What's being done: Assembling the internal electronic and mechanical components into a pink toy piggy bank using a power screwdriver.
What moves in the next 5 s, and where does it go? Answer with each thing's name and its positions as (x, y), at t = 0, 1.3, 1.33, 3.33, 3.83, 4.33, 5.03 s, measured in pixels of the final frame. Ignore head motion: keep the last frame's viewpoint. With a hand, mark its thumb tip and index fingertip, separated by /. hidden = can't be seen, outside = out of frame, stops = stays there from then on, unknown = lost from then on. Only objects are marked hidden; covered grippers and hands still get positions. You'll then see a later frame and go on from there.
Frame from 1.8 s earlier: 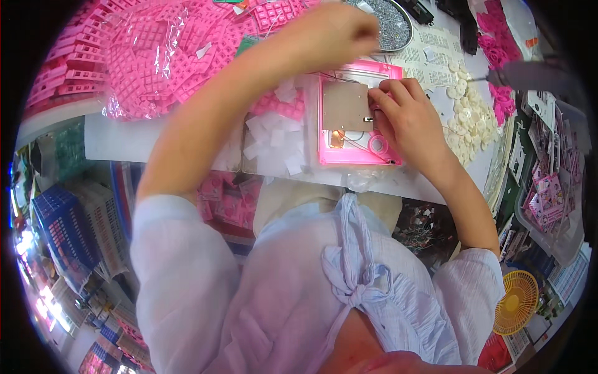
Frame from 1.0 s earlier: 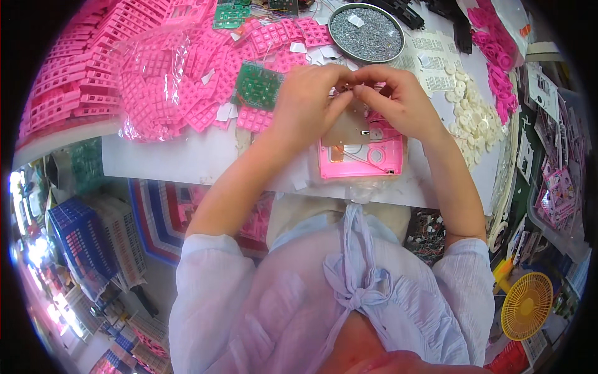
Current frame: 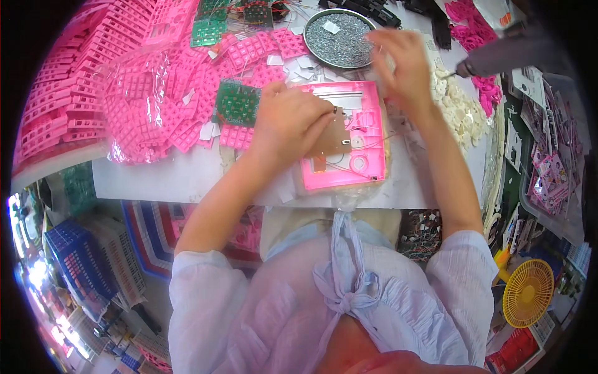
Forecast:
grey power screwdriver: (509, 56) hidden hidden hidden (448, 15) (499, 135) (490, 135)
black plastic roller mechanism: hidden (337, 116) (336, 117) (338, 123) (338, 123) (338, 123) (349, 124)
left hand: (327, 115)/(329, 111) (319, 112)/(315, 106) (318, 111)/(314, 106) (341, 50)/(335, 47) (349, 41)/(340, 42) (338, 136)/(338, 128) (336, 139)/(331, 121)
right hand: (376, 52)/(367, 35) (353, 128)/(346, 102) (353, 127)/(346, 101) unknown

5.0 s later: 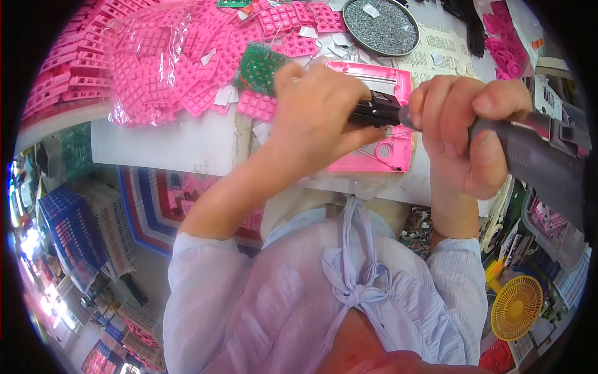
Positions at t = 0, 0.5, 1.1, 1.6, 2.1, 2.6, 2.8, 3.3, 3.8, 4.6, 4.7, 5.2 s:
grey power screwdriver: (519, 150) (495, 129) (485, 151) (493, 2) (493, 2) (493, 2) (493, 2) (474, 26) (510, 47) (552, 130) (551, 104) (491, 53)
black plastic roller mechanism: (374, 110) (368, 113) (363, 111) (371, 83) (369, 78) (372, 79) (372, 78) (396, 78) stops
green circuit board: (262, 69) (262, 69) (262, 69) (262, 69) (262, 69) (269, 72) (241, 48) (176, 49) stops
left hand: (365, 123)/(365, 104) (357, 130)/(361, 98) (356, 131)/(355, 106) (351, 104)/(339, 60) (356, 115)/(353, 76) (257, 63)/(242, 42) (224, 45)/(218, 32) (375, 25)/(368, 20) (383, 27)/(375, 28) (394, 112)/(393, 98) (389, 95)/(383, 77) (380, 92)/(373, 75)
right hand: (488, 148)/(484, 89) (421, 105)/(423, 72) (373, 132)/(382, 98) (387, 97)/(380, 72) (390, 66)/(399, 52) (389, 92)/(383, 70) (387, 94)/(384, 71) unknown

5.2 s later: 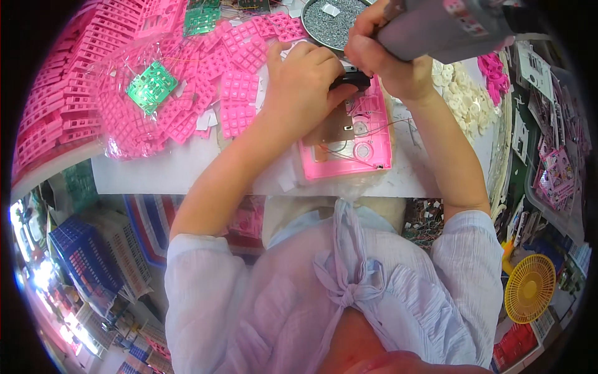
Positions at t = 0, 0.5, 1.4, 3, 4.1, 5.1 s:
grey power screwdriver: (439, 26) (481, 20) hidden hidden hidden hidden
pink panel with brown circuit board: (348, 129) (226, 181) hidden hidden hidden hidden
black plastic roller mechanism: (349, 80) (176, 159) hidden hidden hidden hidden
magenta round knob: hidden hidden (415, 99) (359, 128) (357, 129) hidden
pink panel with keypad holes: hidden (164, 7) (164, 7) (164, 7) (172, 2) (370, 109)
left hand: (350, 92)/(340, 76) (185, 179)/(162, 123) (309, 188)/(321, 170) (316, 155)/(327, 123) (177, 8)/(169, 7) (269, 152)/(317, 86)
right hand: (350, 46)/(357, 33) (462, 29)/(460, 23) (423, 89)/(420, 75) (369, 118)/(371, 107) (383, 142)/(378, 117) (421, 120)/(411, 96)

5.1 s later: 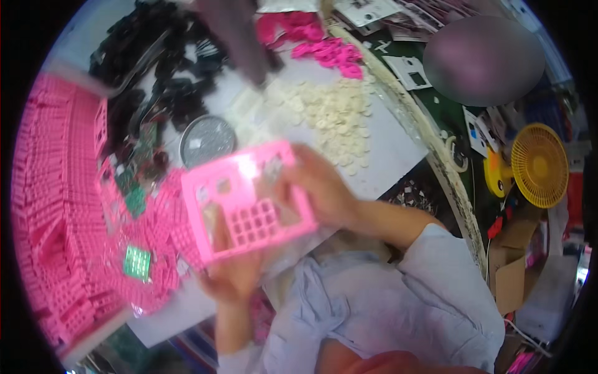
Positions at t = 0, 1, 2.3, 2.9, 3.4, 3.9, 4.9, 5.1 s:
pink panel with keypad holes: (248, 201) (249, 229) (244, 209) (244, 211) (244, 212) (237, 216) stops
Hello Kitty faceplate: hidden (306, 258) (239, 229) (238, 230) (236, 234) (233, 236) (221, 241) (224, 240)
left hand: (199, 274)/(213, 211) (181, 229)/(227, 194) (254, 248)/(196, 219) (263, 245)/(206, 222) (260, 248)/(196, 225) (249, 250)/(196, 230) (224, 233)/(176, 226) (228, 231)/(177, 222)
right hand: (280, 179)/(268, 166) (295, 216)/(265, 213) (260, 220)/(247, 184) (257, 239)/(241, 197) (259, 239)/(243, 194) (249, 239)/(231, 202) (247, 247)/(224, 204) (249, 248)/(228, 205)

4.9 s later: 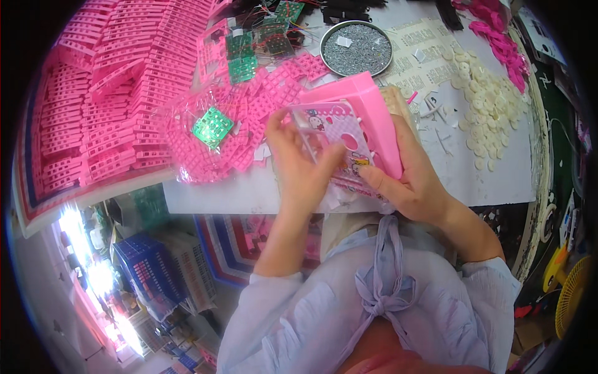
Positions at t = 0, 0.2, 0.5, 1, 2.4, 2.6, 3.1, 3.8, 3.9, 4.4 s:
pink panel with keypad holes: (360, 131) (363, 131) (361, 137) (354, 138) (353, 125) (374, 125) (369, 141) stops
Hello Kitty faceplate: (335, 150) (338, 150) (336, 156) (342, 155) (353, 136) hidden hidden hidden hidden hidden
left hand: (339, 144)/(285, 110) (344, 144)/(287, 107) (348, 148)/(293, 107) (339, 141)/(287, 105) (294, 117)/(307, 116) (309, 141)/(314, 123) (341, 187)/(353, 161) (375, 190)/(381, 158) (376, 190)/(382, 159) (382, 131)/(389, 145)
right hand: (365, 172)/(364, 114) (367, 174)/(369, 117) (363, 178)/(368, 116) (365, 170)/(364, 112) (402, 167)/(393, 126) (410, 116)/(393, 84) (408, 150)/(394, 118) (467, 76)/(463, 71) (468, 78)/(465, 73) (398, 143)/(388, 131)

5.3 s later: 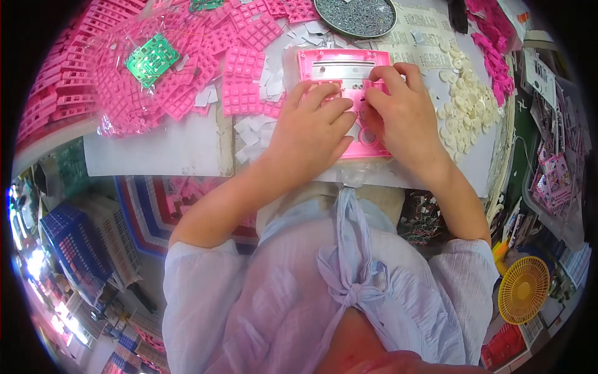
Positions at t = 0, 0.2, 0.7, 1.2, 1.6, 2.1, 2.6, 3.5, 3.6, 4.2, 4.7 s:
grey power screwdriver: (540, 55) (540, 55) (540, 55) (443, 5) (505, 37) (531, 169) (503, 131) (529, 173) (524, 172) (488, 116) (492, 67)
left hand: (346, 138)/(352, 116) (345, 138)/(352, 116) (353, 18)/(344, 19) (359, 12)/(348, 13) (368, 12)/(355, 13) (375, 143)/(378, 136) (365, 127)/(363, 107) (364, 139)/(372, 134) (364, 141)/(371, 135) (358, 142)/(361, 123) (352, 136)/(360, 122)
right hand: (373, 108)/(373, 98) (373, 106)/(374, 92) (389, 107)/(396, 90) unknown

